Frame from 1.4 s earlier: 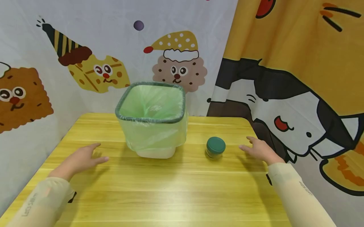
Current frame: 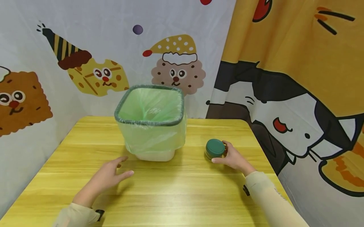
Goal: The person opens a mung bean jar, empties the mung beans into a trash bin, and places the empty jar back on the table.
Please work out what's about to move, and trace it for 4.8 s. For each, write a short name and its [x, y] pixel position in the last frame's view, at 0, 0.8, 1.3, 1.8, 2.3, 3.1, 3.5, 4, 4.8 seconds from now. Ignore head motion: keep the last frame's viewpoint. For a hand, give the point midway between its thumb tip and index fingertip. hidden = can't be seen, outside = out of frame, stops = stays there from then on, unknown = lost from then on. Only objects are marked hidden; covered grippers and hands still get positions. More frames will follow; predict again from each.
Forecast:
small clear mung bean jar: [214, 154] [215, 154] [214, 155] [215, 156] [217, 155] [212, 157] [207, 159] [199, 172] [199, 171]
dark green round jar lid: [215, 147] [216, 147] [215, 148] [216, 149] [218, 147] [213, 145] [207, 148] [195, 159] [195, 158]
left hand: [130, 166] [135, 169] [137, 170] [139, 170] [142, 168] [152, 164] [167, 161] [194, 159] [203, 157]
right hand: [219, 149] [215, 151] [214, 152] [215, 153] [215, 152] [213, 152] [208, 152] [198, 163] [200, 164]

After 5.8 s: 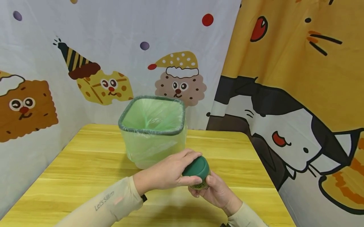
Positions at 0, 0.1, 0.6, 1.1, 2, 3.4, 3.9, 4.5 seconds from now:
left hand: [204, 167] [204, 167] [202, 160] [201, 166] [200, 169] [200, 170] [200, 169] [199, 167]
right hand: [199, 173] [199, 172] [196, 168] [194, 175] [193, 176] [194, 178] stops

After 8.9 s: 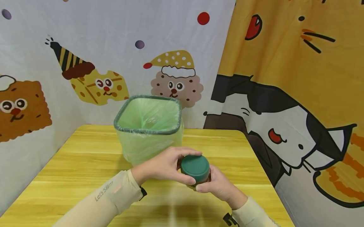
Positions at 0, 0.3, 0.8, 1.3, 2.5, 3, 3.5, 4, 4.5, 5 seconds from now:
small clear mung bean jar: [197, 178] [198, 176] [199, 170] [200, 174] [198, 174] [198, 174] [199, 177] [199, 173] stops
dark green round jar lid: [195, 167] [195, 165] [196, 160] [198, 161] [196, 162] [196, 162] [199, 164] [197, 161] stops
left hand: [200, 168] [200, 166] [202, 160] stops
right hand: [193, 177] [193, 174] [193, 168] [195, 172] [193, 172] [193, 172] [195, 174] [194, 171] [193, 167] [193, 170]

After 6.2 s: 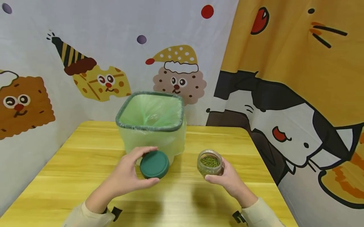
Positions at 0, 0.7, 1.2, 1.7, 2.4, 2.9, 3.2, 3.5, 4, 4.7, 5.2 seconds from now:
small clear mung bean jar: [210, 165] [221, 167] [223, 167] [223, 168] [225, 166] [227, 159] [227, 134] [217, 108] [200, 95] [182, 95] [179, 96]
dark green round jar lid: [154, 165] [109, 172] [99, 173] [96, 176] [92, 178] stops
left hand: [159, 164] [112, 172] [101, 172] [98, 174] [119, 130] [151, 136] stops
right hand: [207, 166] [218, 166] [219, 167] [220, 167] [221, 165] [225, 159] [223, 134] [214, 109] [199, 96] [182, 95] [180, 97]

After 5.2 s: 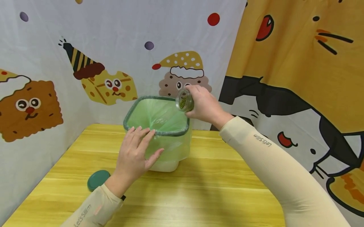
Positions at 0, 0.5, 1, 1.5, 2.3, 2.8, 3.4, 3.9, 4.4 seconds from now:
small clear mung bean jar: [185, 100] [183, 102] [182, 104] [182, 105] [180, 105] stops
right hand: [187, 101] [184, 102] [183, 103] [182, 104] [182, 104] stops

